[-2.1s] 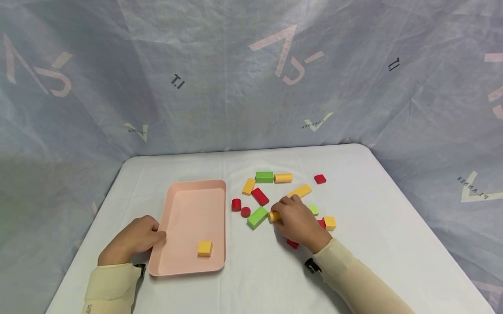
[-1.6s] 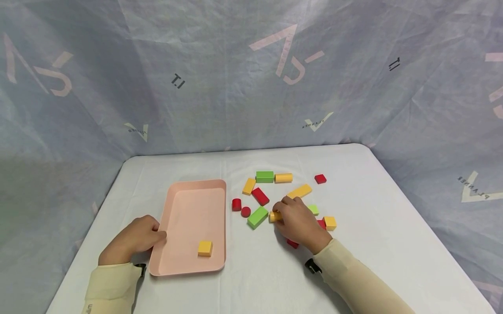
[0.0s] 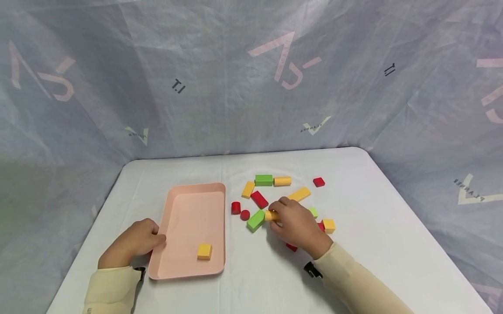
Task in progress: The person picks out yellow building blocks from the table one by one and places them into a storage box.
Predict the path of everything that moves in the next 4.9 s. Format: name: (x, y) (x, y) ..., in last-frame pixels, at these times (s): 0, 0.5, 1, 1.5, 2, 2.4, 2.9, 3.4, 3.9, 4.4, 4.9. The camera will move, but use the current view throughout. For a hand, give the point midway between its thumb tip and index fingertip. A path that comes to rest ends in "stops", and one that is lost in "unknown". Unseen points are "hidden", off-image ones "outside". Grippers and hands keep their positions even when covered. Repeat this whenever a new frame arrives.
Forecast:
yellow cylinder block: (273, 216) (269, 217) (265, 219) (260, 222) (256, 224) (253, 226) (249, 228) (246, 231) (242, 232) (238, 234) (232, 236)
right hand: (271, 218) (267, 219) (262, 221) (257, 224) (254, 226) (250, 228) (246, 231) (243, 234) (239, 235) (236, 236) (230, 238)

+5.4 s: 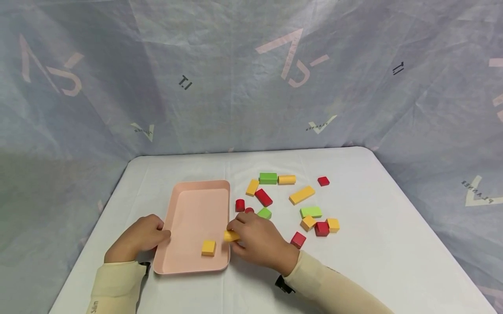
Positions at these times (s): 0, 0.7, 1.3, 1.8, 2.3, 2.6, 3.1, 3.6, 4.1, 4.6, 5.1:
yellow cylinder block: (233, 235) (226, 239) (218, 246) (212, 249) (211, 252) (211, 253) (211, 260) stops
right hand: (229, 239) (225, 242) (217, 247) (211, 252) (210, 254) (211, 256) (212, 257) (215, 254) (215, 254) (220, 248) (227, 244)

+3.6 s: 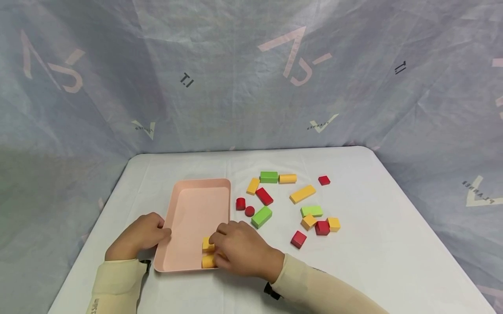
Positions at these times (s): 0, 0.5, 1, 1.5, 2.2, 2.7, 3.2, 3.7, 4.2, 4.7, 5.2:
right hand: (215, 252) (216, 252) (221, 246) (227, 243) (241, 240) (252, 236) (257, 235) (265, 233) (274, 231) (284, 227) (294, 223)

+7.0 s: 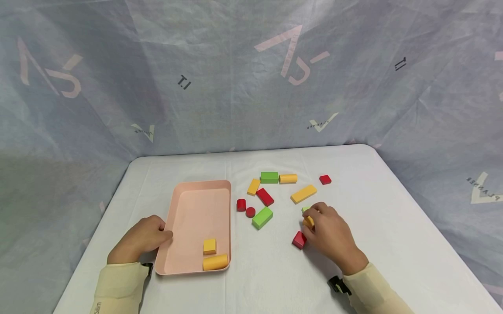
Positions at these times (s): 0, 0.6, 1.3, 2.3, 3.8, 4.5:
yellow cube block: (310, 222) (310, 222) (308, 222) (299, 220) (281, 223) (274, 221)
right hand: (304, 224) (306, 224) (304, 224) (296, 224) (278, 227) (270, 226)

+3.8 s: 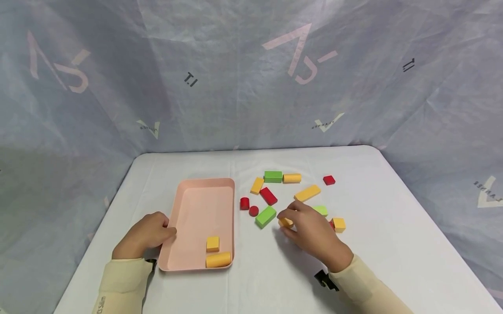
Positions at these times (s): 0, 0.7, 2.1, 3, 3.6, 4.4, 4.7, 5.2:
yellow cube block: (286, 222) (279, 220) (263, 223) (254, 225) (248, 228) (242, 231) stops
right hand: (282, 226) (274, 225) (256, 226) (248, 231) (242, 234) (236, 237) stops

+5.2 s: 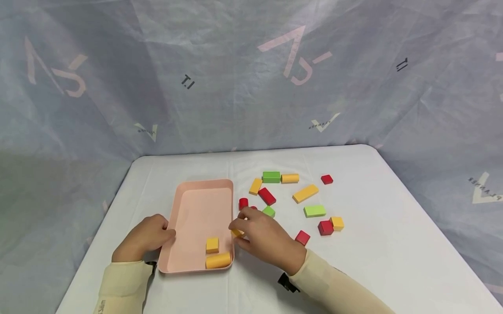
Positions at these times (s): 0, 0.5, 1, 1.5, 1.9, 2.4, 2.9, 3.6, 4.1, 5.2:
yellow cube block: (238, 231) (236, 231) (233, 230) (229, 233) (226, 234) (223, 239) stops
right hand: (232, 238) (231, 237) (228, 237) (223, 238) (219, 241) (217, 244) (218, 245) (219, 245) (222, 241) (237, 228)

